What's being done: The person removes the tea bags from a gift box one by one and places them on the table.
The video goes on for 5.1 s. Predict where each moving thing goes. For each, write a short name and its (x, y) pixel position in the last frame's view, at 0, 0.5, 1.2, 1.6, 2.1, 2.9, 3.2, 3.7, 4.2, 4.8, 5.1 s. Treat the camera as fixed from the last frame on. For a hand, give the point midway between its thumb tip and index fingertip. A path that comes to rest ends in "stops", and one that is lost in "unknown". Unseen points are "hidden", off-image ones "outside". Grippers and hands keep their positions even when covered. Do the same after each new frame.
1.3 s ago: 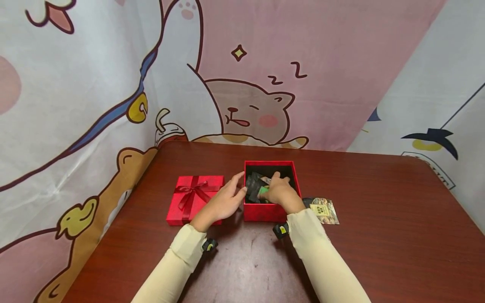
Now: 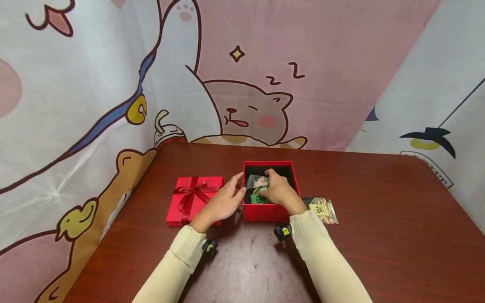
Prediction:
tea bag with bright green label: (257, 197) (258, 197) (259, 193) (261, 192) (267, 190) (298, 188) (310, 188) (325, 189) (344, 197) (355, 209) (359, 212)
right hand: (268, 183) (267, 181) (265, 178) (267, 182) (274, 180) (309, 180) (320, 181) (336, 184) (355, 192) (366, 201) (369, 204)

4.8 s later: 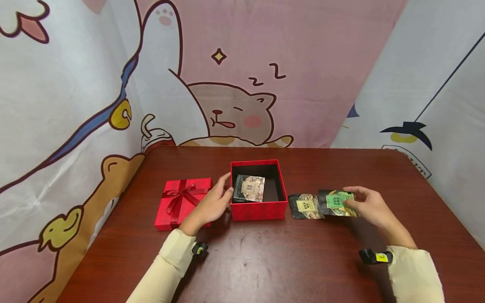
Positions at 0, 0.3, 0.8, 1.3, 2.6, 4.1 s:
right hand: (349, 195) (352, 198) (354, 200) (354, 197) (334, 171) (292, 166)

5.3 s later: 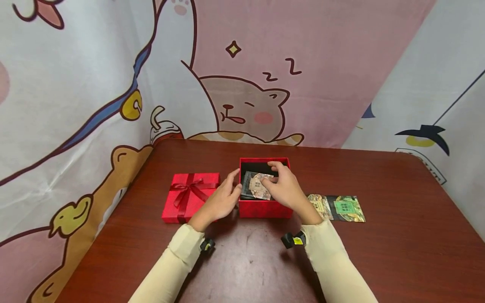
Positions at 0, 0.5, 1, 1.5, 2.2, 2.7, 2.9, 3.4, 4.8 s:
tea bag with pale pink label: (258, 186) (258, 186) (257, 186) (257, 185) (256, 183) (255, 182) (254, 182) (255, 183) (267, 175)
right hand: (270, 170) (270, 171) (269, 173) (268, 174) (263, 176) (262, 175) (261, 176) (261, 179) (278, 174)

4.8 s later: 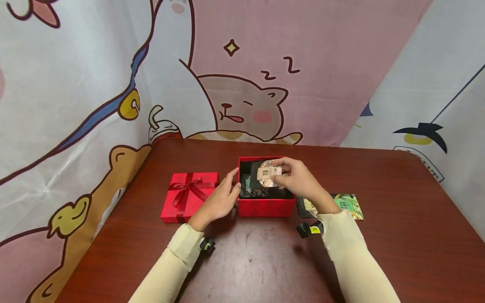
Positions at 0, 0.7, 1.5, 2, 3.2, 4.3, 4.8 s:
tea bag with pale pink label: (266, 174) (285, 173) (312, 178) (329, 181) (367, 194) (382, 205) (382, 207)
right hand: (276, 173) (297, 171) (325, 176) (344, 179) (380, 191) (396, 202) (395, 202)

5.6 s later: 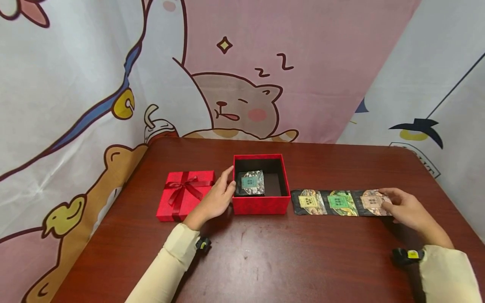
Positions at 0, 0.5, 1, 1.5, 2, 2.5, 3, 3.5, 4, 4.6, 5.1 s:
right hand: (388, 198) (392, 198) (395, 198) (387, 191) (380, 184) (367, 180) (348, 176) (331, 173) (315, 173) (295, 167) (276, 167)

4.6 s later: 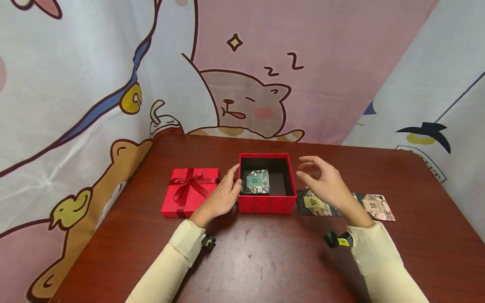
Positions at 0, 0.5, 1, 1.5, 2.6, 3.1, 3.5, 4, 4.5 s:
right hand: (302, 167) (283, 166) (274, 165) (267, 165) (265, 168) (265, 167) (261, 171) (259, 178) (260, 179)

